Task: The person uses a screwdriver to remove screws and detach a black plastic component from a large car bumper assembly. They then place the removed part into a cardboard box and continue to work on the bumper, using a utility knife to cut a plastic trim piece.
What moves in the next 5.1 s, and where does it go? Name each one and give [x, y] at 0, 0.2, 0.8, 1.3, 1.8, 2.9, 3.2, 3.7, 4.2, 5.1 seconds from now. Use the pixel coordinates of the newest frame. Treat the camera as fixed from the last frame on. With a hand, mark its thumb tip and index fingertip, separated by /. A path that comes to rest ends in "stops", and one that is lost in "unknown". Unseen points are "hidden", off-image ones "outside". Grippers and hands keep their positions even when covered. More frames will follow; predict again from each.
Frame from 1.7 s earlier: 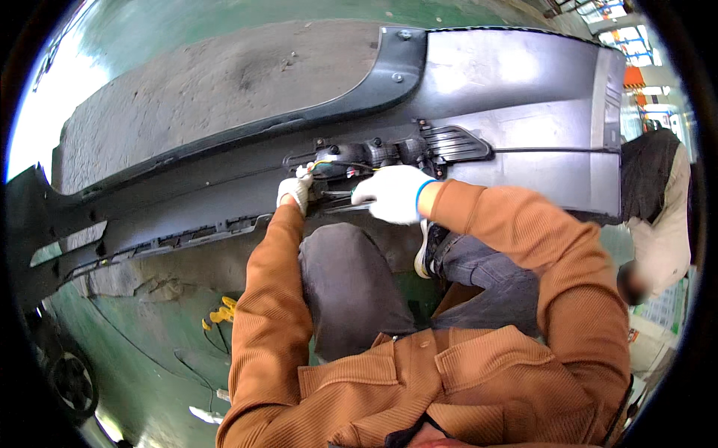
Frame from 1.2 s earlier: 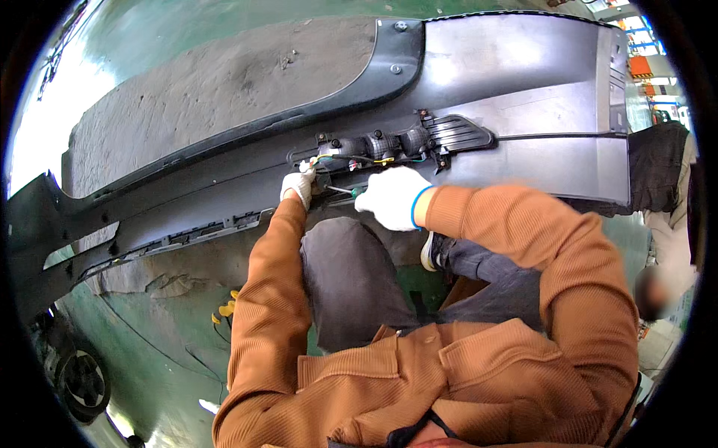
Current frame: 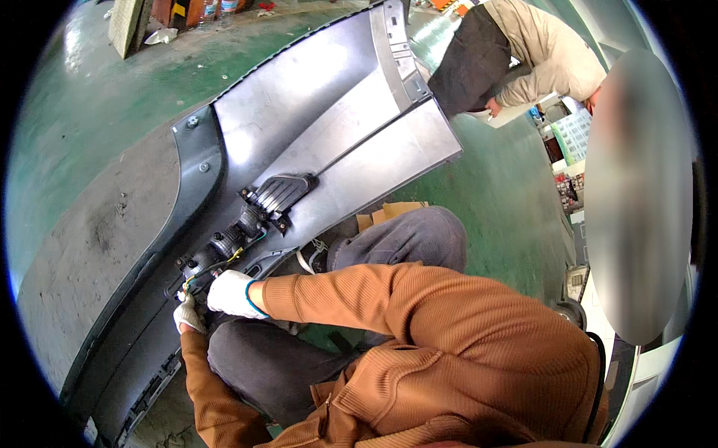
green-handled screwdriver: [211, 288] [201, 292] [205, 260] [201, 263] [193, 252] [169, 162] [126, 179] [122, 210] [129, 198] [131, 197]
large black car bumper: [168, 291] [165, 295] [178, 286] [178, 295] [178, 292] [174, 303] [167, 308] [159, 331] [157, 316] [153, 315]
left hand: [185, 291]/[193, 295] [183, 289]/[191, 291] [200, 279]/[205, 284] [199, 285]/[203, 292] [199, 282]/[205, 288] [201, 286]/[205, 292] [199, 290]/[202, 303] [191, 287]/[202, 300] [196, 288]/[197, 299] [198, 290]/[191, 300]
right hand: [221, 304]/[225, 306] [203, 297]/[210, 302] [223, 263]/[212, 248] [212, 268]/[203, 253] [202, 252]/[203, 244] [173, 183]/[171, 179] [130, 192]/[130, 185] [126, 214]/[123, 205] [136, 201]/[134, 198] [138, 207]/[136, 200]

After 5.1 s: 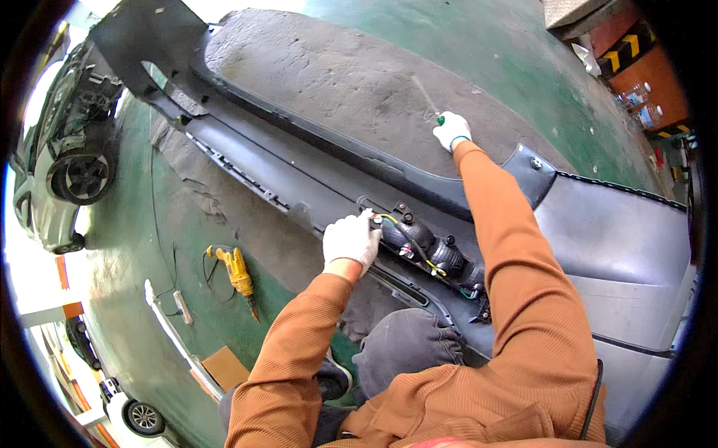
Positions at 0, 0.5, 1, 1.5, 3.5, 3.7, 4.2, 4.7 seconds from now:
green-handled screwdriver: [439, 116] [447, 118] [447, 112] [202, 246] [238, 289] [244, 285] [259, 281] [261, 296]
large black car bumper: [331, 179] [322, 181] [244, 176] stops
red and black tail lamp assembly: hidden hidden hidden hidden hidden hidden [230, 392] [255, 381]
long cardboard box: [224, 370] [224, 370] [224, 370] [224, 370] [241, 410] [247, 406] [244, 403] [268, 388]
long trim piece in white wrap: [188, 356] [188, 356] [188, 356] [188, 356] [244, 394] [255, 392] [257, 357] [257, 357]
left hand: [377, 233]/[363, 225] [386, 225]/[373, 226] [218, 341]/[224, 337] [309, 439]/[314, 437] [261, 416]/[251, 418] [272, 406]/[255, 410] [237, 414]/[236, 418] [265, 397]/[262, 399]
right hand: [433, 129]/[438, 124] [437, 128]/[441, 122] [432, 111]/[419, 103] [199, 252]/[199, 249] [248, 300]/[248, 298] [257, 298]/[257, 295] [268, 294]/[267, 291] [267, 310]/[270, 306]

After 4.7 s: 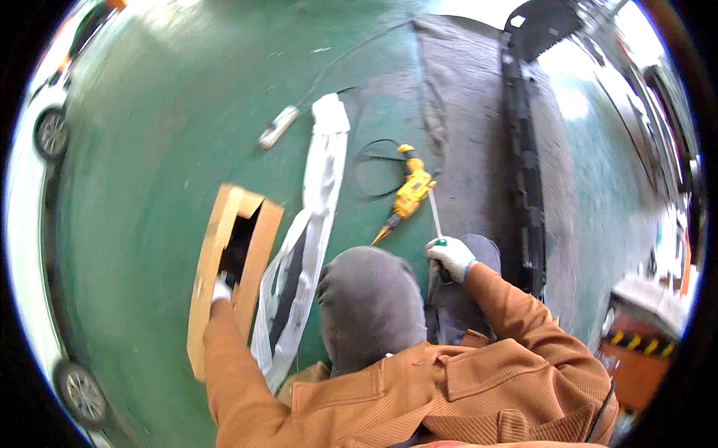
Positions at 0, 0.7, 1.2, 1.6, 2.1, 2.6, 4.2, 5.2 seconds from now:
green-handled screwdriver: [440, 239] [478, 217] outside outside [398, 104] outside [523, 43] [554, 87]
large black car bumper: [530, 213] [530, 213] [530, 213] [530, 213] [530, 213] [530, 213] [510, 138] [515, 132]
red and black tail lamp assembly: [236, 252] [173, 259] [245, 303] hidden hidden hidden outside outside
long cardboard box: [232, 269] [254, 259] stops
clear plastic film: hidden hidden [256, 155] [347, 157] [76, 260] [163, 72] hidden hidden
left hand: [226, 275]/[216, 270] [151, 319]/[161, 304] outside/[253, 416] unknown
right hand: [431, 252]/[429, 251] [460, 228]/[458, 226] unknown

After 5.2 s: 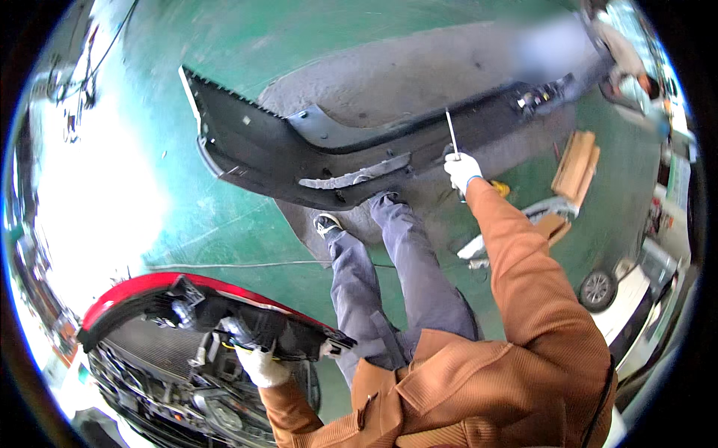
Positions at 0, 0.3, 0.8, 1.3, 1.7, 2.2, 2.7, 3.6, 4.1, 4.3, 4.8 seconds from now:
green-handled screwdriver: [457, 155] [461, 220] [459, 204] [445, 208] [464, 177] [451, 138] [411, 188] stops
red and black tail lamp assembly: [213, 314] [231, 153] [367, 134] [360, 163] [369, 154] [366, 161] [315, 173] [350, 187] [349, 197] [347, 192] [351, 184]
left hand: [271, 338]/[246, 309] [289, 257]/[276, 218] [368, 164]/[369, 157] [357, 169]/[361, 170] [369, 162]/[373, 169] [297, 180]/[293, 174] [286, 200]/[276, 202] [323, 227]/[312, 217] [317, 220]/[303, 208] [313, 214]/[300, 203] [310, 207]/[300, 196]
right hand: [445, 164]/[446, 162] [447, 225]/[449, 223] [448, 208]/[448, 206] [427, 207]/[424, 205] [443, 180]/[441, 179] [440, 138]/[432, 146] [405, 182]/[410, 180] [403, 188]/[403, 189] stops

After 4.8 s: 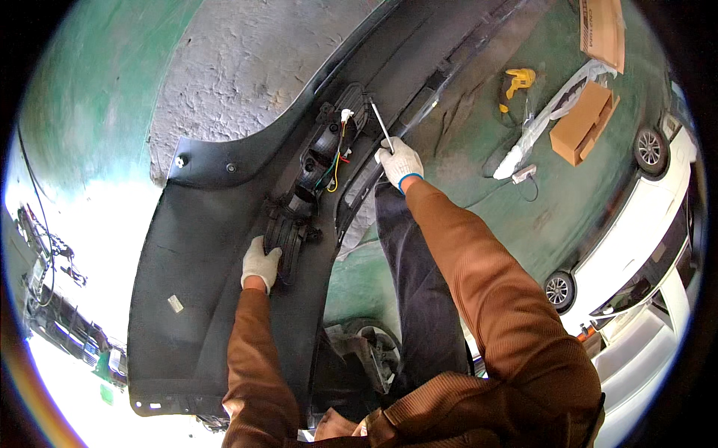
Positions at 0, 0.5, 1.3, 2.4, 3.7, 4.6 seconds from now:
green-handled screwdriver: [392, 149] [390, 147] [365, 121] [379, 140] [395, 112] [386, 113]
red and black tail lamp assembly: [312, 181] [301, 189] [285, 187] [272, 194] [313, 190] [312, 193]
left hand: [277, 250]/[263, 238] [260, 260]/[255, 249] [249, 264]/[243, 254] [231, 264]/[224, 256] [269, 265]/[266, 255] [273, 264]/[270, 254]
right hand: [383, 148]/[385, 144] [382, 150]/[384, 145] [373, 127]/[373, 124] [376, 133]/[381, 132] [380, 121]/[380, 118] [377, 123]/[382, 133]

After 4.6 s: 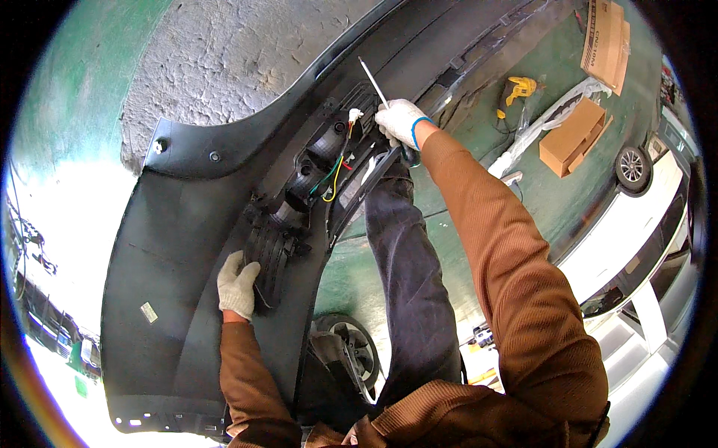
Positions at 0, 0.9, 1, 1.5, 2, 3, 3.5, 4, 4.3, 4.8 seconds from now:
green-handled screwdriver: [387, 108] [385, 107] [384, 107] [372, 115] [373, 106] [395, 100] [385, 112] [383, 112] [395, 219] [479, 229]
large black car bumper: [421, 56] [422, 52] [423, 50] [420, 53] [419, 53] [439, 45] [431, 38] [442, 29] [372, 19] [372, 19]
red and black tail lamp assembly: [301, 188] [299, 183] [301, 183] [303, 183] [310, 180] [269, 154] [273, 154] [275, 147] stops
left hand: [254, 265]/[251, 253] [256, 261]/[241, 250] [256, 264]/[242, 248] [254, 261]/[242, 247] [262, 259]/[247, 243] [229, 250]/[219, 229] [213, 234]/[200, 222] [302, 258]/[272, 246] [390, 229]/[403, 204] [489, 200]/[503, 197]
right hand: [377, 117]/[380, 128] [376, 116]/[379, 127] [376, 116]/[379, 124] [359, 127]/[378, 114] [369, 117]/[380, 114] [386, 113]/[387, 105] [387, 121]/[386, 118] [386, 123]/[381, 121] [407, 242]/[403, 231] [495, 247]/[492, 229]

